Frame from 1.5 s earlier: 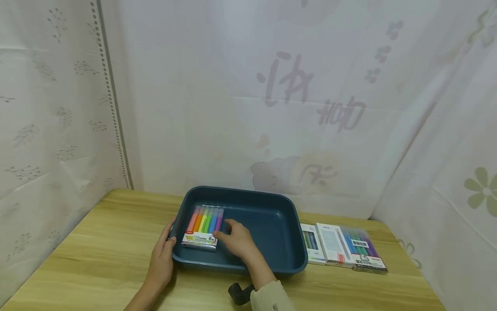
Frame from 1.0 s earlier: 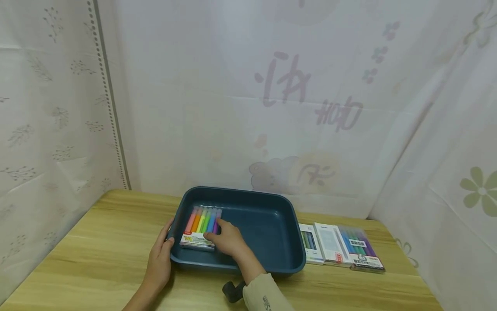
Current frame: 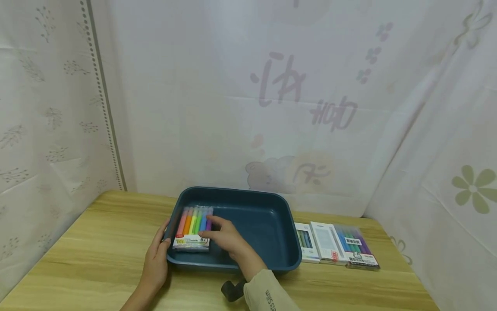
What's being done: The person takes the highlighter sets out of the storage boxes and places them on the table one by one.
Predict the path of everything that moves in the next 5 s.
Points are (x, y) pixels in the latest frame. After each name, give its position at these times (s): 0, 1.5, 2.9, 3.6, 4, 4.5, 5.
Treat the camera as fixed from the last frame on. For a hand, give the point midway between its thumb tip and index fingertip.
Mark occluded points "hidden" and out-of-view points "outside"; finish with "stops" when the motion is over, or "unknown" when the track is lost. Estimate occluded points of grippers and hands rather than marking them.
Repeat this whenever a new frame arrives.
pack of rainbow highlighters: (194, 228) (192, 232) (208, 222) (237, 214) (259, 213) (290, 220) (331, 227)
right hand: (210, 226) (210, 229) (229, 223) (260, 216) (282, 218) (315, 225) (357, 234)

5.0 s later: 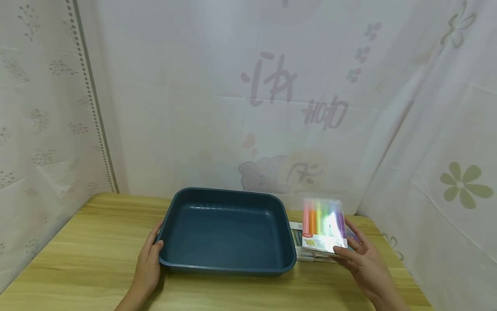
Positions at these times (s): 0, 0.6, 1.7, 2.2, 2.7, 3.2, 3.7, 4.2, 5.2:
pack of rainbow highlighters: (324, 225) (356, 232) (385, 238) (383, 239) (380, 240) (379, 240) (377, 241) stops
right hand: (350, 232) (383, 240) (412, 243) unknown

